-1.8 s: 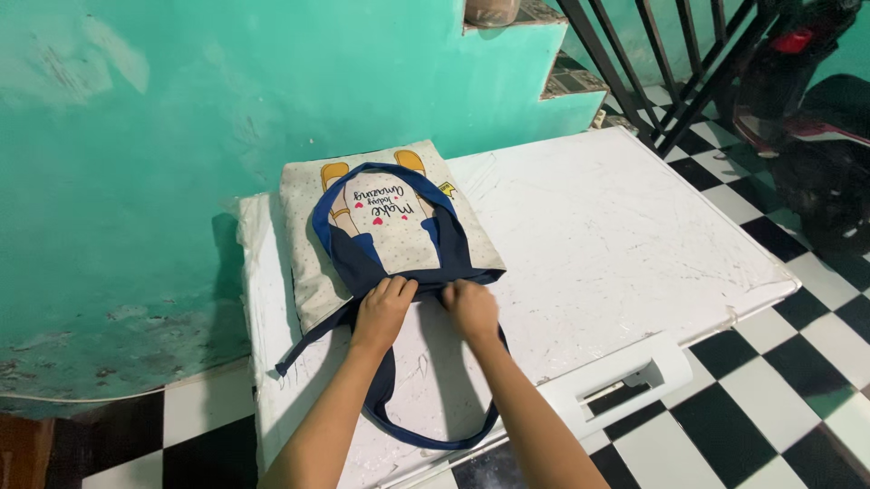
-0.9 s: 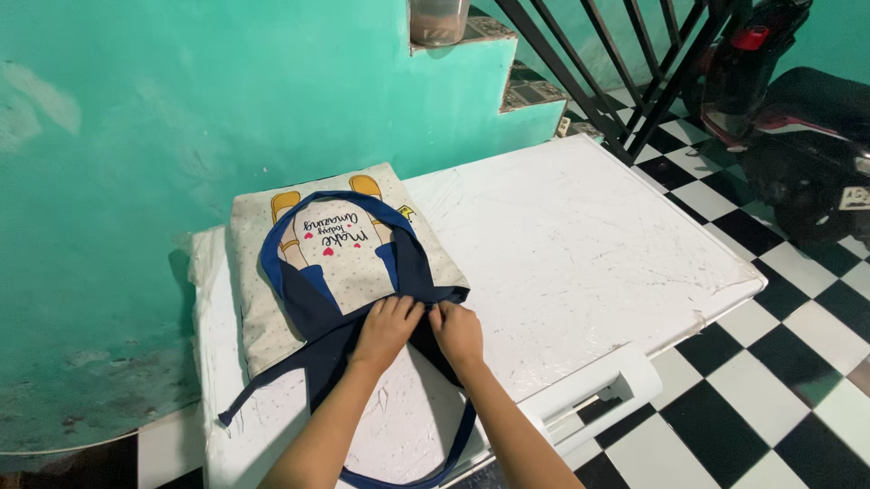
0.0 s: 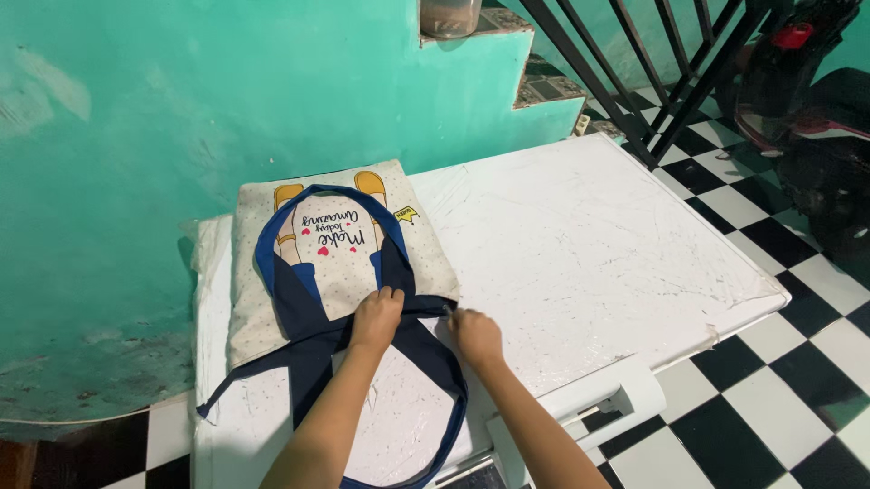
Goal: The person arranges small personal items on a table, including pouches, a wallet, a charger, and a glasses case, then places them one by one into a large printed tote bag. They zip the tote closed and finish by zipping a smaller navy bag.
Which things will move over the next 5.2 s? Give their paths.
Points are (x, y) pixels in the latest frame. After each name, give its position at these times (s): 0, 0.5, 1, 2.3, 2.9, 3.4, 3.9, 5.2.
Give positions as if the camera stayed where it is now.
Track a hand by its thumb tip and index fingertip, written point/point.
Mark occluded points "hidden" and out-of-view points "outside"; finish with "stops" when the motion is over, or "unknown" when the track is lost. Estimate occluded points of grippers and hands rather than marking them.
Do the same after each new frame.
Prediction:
printed cream tote bag with navy back and straps: (340, 261) (339, 261) (346, 260) (347, 297) (364, 468) (362, 353) (356, 323) (408, 446)
left hand: (393, 312)/(395, 303) (325, 356)/(316, 319) (326, 319)/(303, 295) outside outside (332, 285)/(318, 263) (300, 333)/(285, 310) (130, 459)/(193, 436)
right hand: (449, 318)/(457, 326) (440, 341)/(464, 309) (406, 278)/(410, 262) outside outside (394, 294)/(392, 255) (407, 289)/(411, 252) (583, 283)/(552, 287)

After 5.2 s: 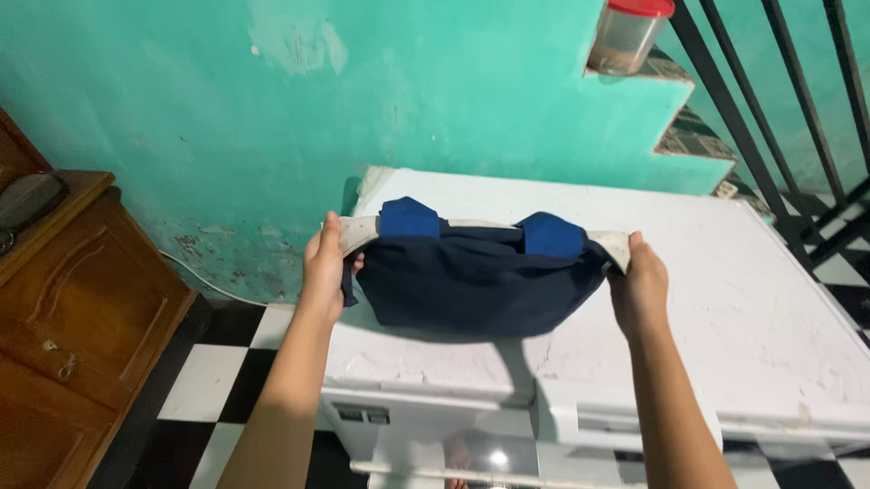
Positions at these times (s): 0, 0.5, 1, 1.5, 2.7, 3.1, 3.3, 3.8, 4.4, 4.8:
printed cream tote bag with navy back and straps: (476, 272) (470, 219) (472, 201) (480, 215) (479, 190) (473, 171) (475, 166) (478, 177) (483, 156) (486, 160)
left hand: (331, 214)/(355, 227) (341, 196)/(321, 183) (372, 183)/(360, 177) (375, 181)/(370, 187) (407, 192)/(391, 169) (386, 134)/(382, 142) (375, 125)/(377, 128) (460, 143)/(438, 138) (467, 44)/outside (473, 178)/(501, 176)
right hand: (641, 235)/(615, 236) (595, 215)/(610, 194) (574, 165)/(553, 172) (589, 204)/(577, 216) (572, 217)/(565, 219) (565, 159)/(571, 162) (582, 169)/(586, 159) (582, 149)/(585, 153) (565, 174)/(568, 165) (570, 174)/(569, 169)

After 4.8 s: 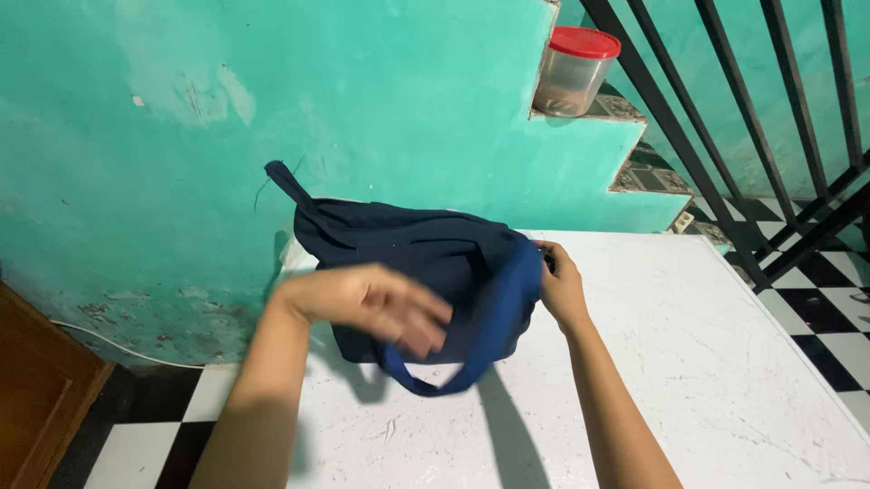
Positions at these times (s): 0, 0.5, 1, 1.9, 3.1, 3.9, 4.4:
printed cream tote bag with navy back and straps: (424, 274) (424, 288) (429, 301) (424, 284) (426, 288) (428, 289) (431, 283)
left hand: (403, 328)/(443, 309) (481, 274)/(482, 270) (568, 236)/(560, 228) (559, 217)/(535, 225) (559, 217)/(551, 217) (553, 228)/(558, 225) (542, 220)/(536, 224)
right hand: (533, 254)/(531, 245) (551, 271)/(560, 250) (577, 242)/(576, 227) (576, 225)/(576, 222) (582, 226)/(575, 213) (582, 231)/(574, 218) (583, 217)/(575, 204)

